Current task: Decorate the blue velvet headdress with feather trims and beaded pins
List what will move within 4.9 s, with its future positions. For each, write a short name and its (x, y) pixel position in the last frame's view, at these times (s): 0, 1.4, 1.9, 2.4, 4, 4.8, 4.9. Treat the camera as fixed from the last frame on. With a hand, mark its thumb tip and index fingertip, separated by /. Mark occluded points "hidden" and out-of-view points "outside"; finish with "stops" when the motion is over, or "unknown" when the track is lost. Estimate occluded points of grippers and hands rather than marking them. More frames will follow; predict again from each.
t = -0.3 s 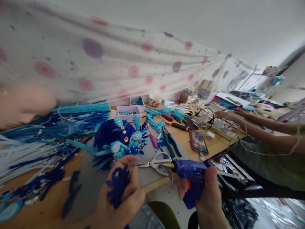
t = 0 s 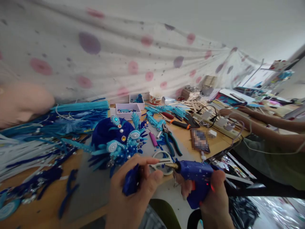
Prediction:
blue hot glue gun: (199, 176) (204, 177) (270, 179) (250, 181) (199, 138) (165, 188) (165, 189)
dark blue feather trim with gems: (132, 179) (141, 181) (155, 170) (164, 164) (28, 152) (71, 205) (69, 206)
left hand: (159, 166)/(159, 166) (161, 167)/(163, 172) (169, 159)/(172, 164) (174, 151)/(168, 157) (54, 148)/(41, 147) (62, 205)/(79, 199) (65, 208)/(79, 198)
right hand: (223, 173)/(187, 192) (224, 177)/(191, 189) (304, 176)/(259, 174) (275, 176)/(235, 182) (189, 136)/(190, 139) (179, 190)/(155, 201) (176, 188)/(151, 188)

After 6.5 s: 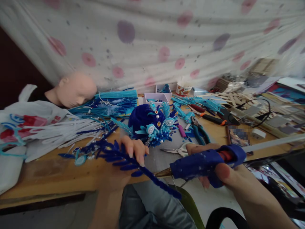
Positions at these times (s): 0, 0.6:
blue hot glue gun: (206, 163) (213, 166)
dark blue feather trim with gems: (128, 162) (121, 160)
left hand: (133, 157)/(129, 160) (117, 145)/(122, 157)
right hand: (219, 171)/(208, 185) (228, 174)/(197, 153)

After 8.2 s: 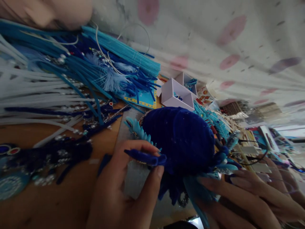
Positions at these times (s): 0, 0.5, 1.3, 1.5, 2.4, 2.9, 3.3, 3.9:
dark blue feather trim with gems: (148, 158) (170, 137) (175, 143) (172, 143) (189, 151) (188, 154) (192, 156) (201, 164)
left hand: (158, 162)/(148, 151) (165, 154)/(171, 124) (185, 169)/(184, 121) (191, 168)/(181, 120) (199, 170)/(185, 139) (200, 172)/(183, 140) (204, 174)/(182, 145) (211, 183)/(189, 154)
right hand: (200, 200)/(194, 202) outside outside outside outside outside outside/(253, 216) (232, 179)/(227, 178)

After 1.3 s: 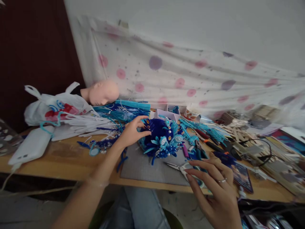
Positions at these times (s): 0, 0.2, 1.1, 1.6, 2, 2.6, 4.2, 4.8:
left hand: (150, 133)/(148, 118) (148, 128)/(147, 118) (153, 130)/(149, 123) (154, 131)/(149, 124) (154, 130)/(148, 125) (155, 131)/(149, 126) (150, 128)/(148, 124) (153, 137)/(148, 118)
right hand: (191, 173)/(187, 172) (192, 175)/(189, 173) (216, 191)/(212, 190) (240, 193)/(237, 195) (252, 195)/(248, 195) (224, 168)/(225, 172) (206, 162)/(209, 164) (200, 160)/(203, 162)

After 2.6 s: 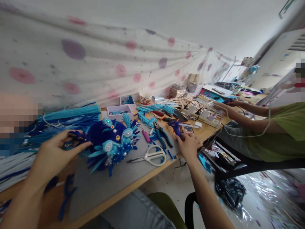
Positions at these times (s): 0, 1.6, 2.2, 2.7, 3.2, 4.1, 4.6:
dark blue feather trim with gems: (79, 136) (80, 136) (86, 135) (81, 136) (73, 140) stops
left hand: (91, 140)/(83, 137) (87, 139)/(83, 135) (99, 145)/(79, 127) (95, 143)/(72, 126) (82, 144)/(58, 129) (51, 176)/(65, 180) (86, 143)/(69, 133)
right hand: (177, 134)/(179, 136) (157, 142)/(162, 141) (154, 141)/(158, 141) (155, 141)/(157, 142) (158, 142)/(161, 143) (166, 146)/(167, 143) (158, 155)/(151, 157)

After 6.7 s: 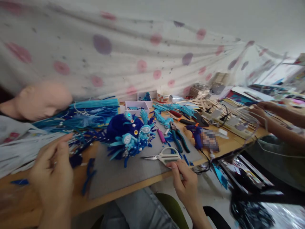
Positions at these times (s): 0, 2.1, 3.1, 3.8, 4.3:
dark blue feather trim with gems: (91, 135) (97, 132) (103, 129) (108, 127) (108, 127)
left hand: (67, 144)/(70, 134) (92, 136)/(91, 126) (106, 134)/(103, 125) (116, 134)/(110, 128) (114, 135)/(107, 131)
right hand: (173, 165)/(167, 170) (158, 166)/(157, 179) (156, 166)/(155, 179) stops

